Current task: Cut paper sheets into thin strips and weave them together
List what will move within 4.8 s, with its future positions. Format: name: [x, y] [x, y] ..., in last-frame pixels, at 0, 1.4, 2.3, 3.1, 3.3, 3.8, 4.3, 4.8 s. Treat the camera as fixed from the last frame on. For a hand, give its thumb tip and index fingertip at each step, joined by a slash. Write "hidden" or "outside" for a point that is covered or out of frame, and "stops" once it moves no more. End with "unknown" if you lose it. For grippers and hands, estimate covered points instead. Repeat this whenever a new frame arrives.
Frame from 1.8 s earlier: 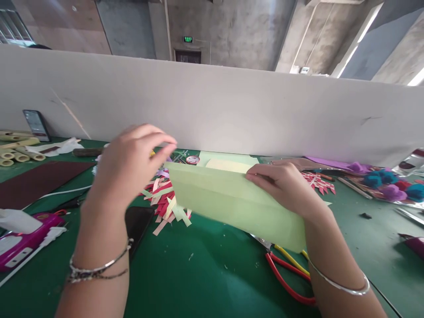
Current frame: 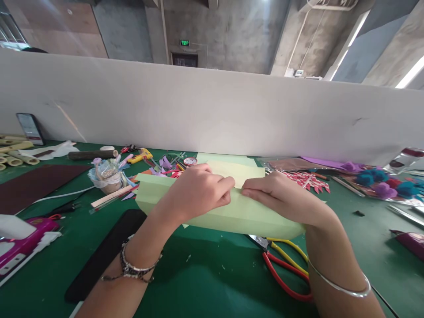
light green paper sheet: [222, 210] [211, 215] [180, 211] [205, 204] [217, 190] [214, 177] [163, 180] [222, 217]
left hand: [218, 184]/[216, 196] [228, 187]/[213, 198] [194, 177]/[183, 189] [188, 169]/[185, 179] [158, 155]/[157, 165] [149, 148]/[148, 141] [132, 169]/[128, 185] [224, 194]/[215, 217]
right hand: [243, 190]/[258, 207] [239, 186]/[235, 195] [234, 185]/[232, 183] [242, 179]/[252, 190] [259, 176]/[272, 188] [260, 173]/[268, 186] [222, 217]/[242, 203] [231, 212]/[254, 213]

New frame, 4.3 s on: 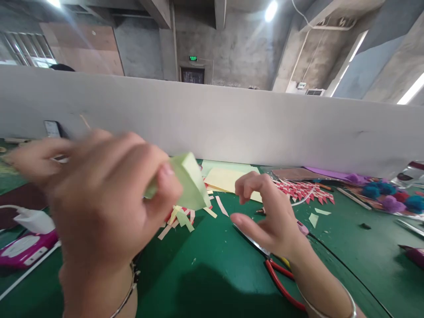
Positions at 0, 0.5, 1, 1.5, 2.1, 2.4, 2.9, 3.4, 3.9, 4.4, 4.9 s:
light green paper sheet: [185, 181] [230, 214] [202, 205] [203, 224] [220, 228] [221, 241] [218, 242] [213, 229] [211, 229] [202, 219] [199, 211]
thin light green paper strip: hidden hidden hidden hidden hidden hidden hidden hidden [227, 174] [222, 183] [226, 188]
left hand: [164, 172]/[161, 184] [232, 195]/[223, 214] [249, 213]/[238, 215] unknown
right hand: [230, 214]/[246, 204] [237, 210]/[256, 211] [259, 210]/[255, 218] [290, 259]/[276, 273] [259, 172]/[259, 196] [223, 192]/[233, 182] [222, 187]/[236, 198] [230, 175]/[233, 191] [226, 183]/[232, 198] [220, 187]/[235, 199] [218, 189]/[233, 201]

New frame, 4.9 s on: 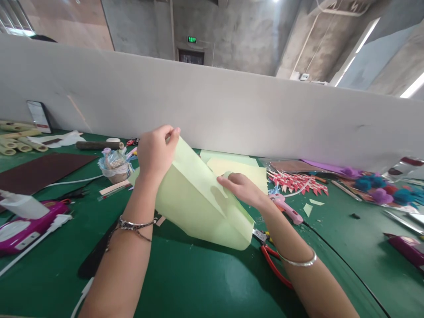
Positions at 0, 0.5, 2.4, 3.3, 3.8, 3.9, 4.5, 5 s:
light green paper sheet: [197, 199] [192, 191] hidden [192, 215] [198, 245] [199, 241] [202, 239] [203, 238]
thin light green paper strip: [226, 176] [227, 178] [230, 172] [218, 171] stops
left hand: [177, 132]/[174, 145] [160, 126]/[157, 140] unknown
right hand: [218, 177]/[232, 190] [229, 167]/[229, 184] [224, 152]/[225, 155] [251, 251]/[239, 249] [239, 278]/[230, 278] [236, 273]/[236, 280] [232, 258]/[240, 267] [235, 256]/[245, 271]

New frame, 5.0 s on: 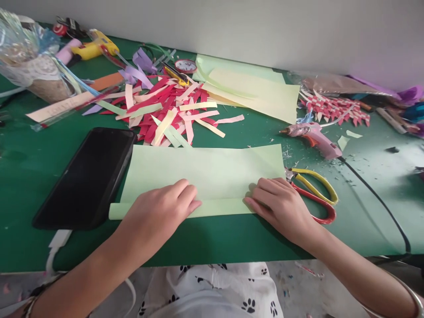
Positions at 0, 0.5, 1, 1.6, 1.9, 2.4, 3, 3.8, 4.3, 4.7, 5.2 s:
left hand: [196, 199]/[183, 210] [158, 205]/[158, 209] [242, 260]/[245, 216] [183, 277]/[189, 216] [182, 277]/[190, 218] [184, 273]/[192, 217] [181, 269]/[189, 216] [173, 273]/[180, 221] [174, 275]/[179, 219] [172, 274]/[178, 220] [132, 269]/[129, 228]
right hand: [249, 196]/[259, 209] [249, 198]/[261, 211] [245, 203]/[260, 209] [248, 200]/[261, 211] [250, 202]/[259, 209] [265, 200]/[276, 210] [280, 196]/[288, 206] [173, 280]/[175, 217] [230, 279]/[229, 209] [269, 254]/[272, 209] [269, 253]/[271, 211]

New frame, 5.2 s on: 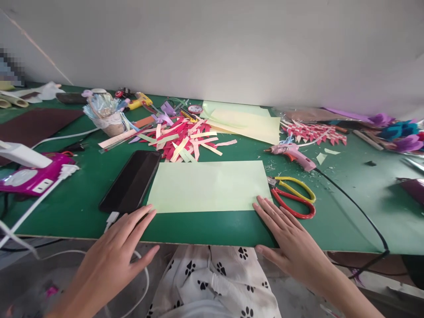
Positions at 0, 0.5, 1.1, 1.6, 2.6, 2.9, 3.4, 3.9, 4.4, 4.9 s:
light green paper sheet: [209, 185] [207, 184] [200, 185] [219, 180] [218, 193] [176, 179] [171, 175] [193, 192] [224, 157] [187, 200]
left hand: [154, 245]/[157, 210] [176, 218]/[172, 204] [244, 185]/[231, 196] [157, 151]/[150, 163] [224, 158]/[208, 170] [154, 141]/[149, 155] [171, 137]/[176, 145] [183, 138]/[176, 161] [59, 111]/[77, 116] [208, 158]/[197, 166]
right hand: [257, 243]/[255, 205] [250, 208]/[241, 205] [257, 194]/[258, 199] [282, 170]/[277, 179] [260, 153]/[254, 168] [310, 145]/[299, 155] [247, 144]/[245, 155] [253, 153]/[266, 173] [299, 144]/[290, 155] [248, 151]/[239, 154]

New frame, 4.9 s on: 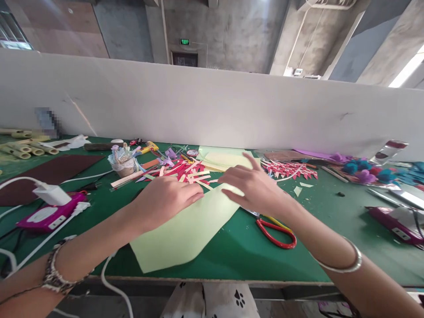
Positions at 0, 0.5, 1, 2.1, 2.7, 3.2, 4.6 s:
light green paper sheet: [185, 228] [185, 220] [189, 214] [229, 207] [202, 234] [187, 242] [211, 218]
left hand: [200, 193]/[193, 199] [184, 197]/[179, 204] [188, 189]/[186, 193] [125, 180]/[127, 187] [187, 156]/[196, 143] [205, 155]/[201, 170] [207, 155]/[203, 162]
right hand: [226, 188]/[222, 190] [247, 187]/[246, 194] [226, 187]/[226, 189] [259, 190]/[255, 195] [240, 187]/[230, 191] [217, 184]/[216, 187] [208, 153]/[208, 154]

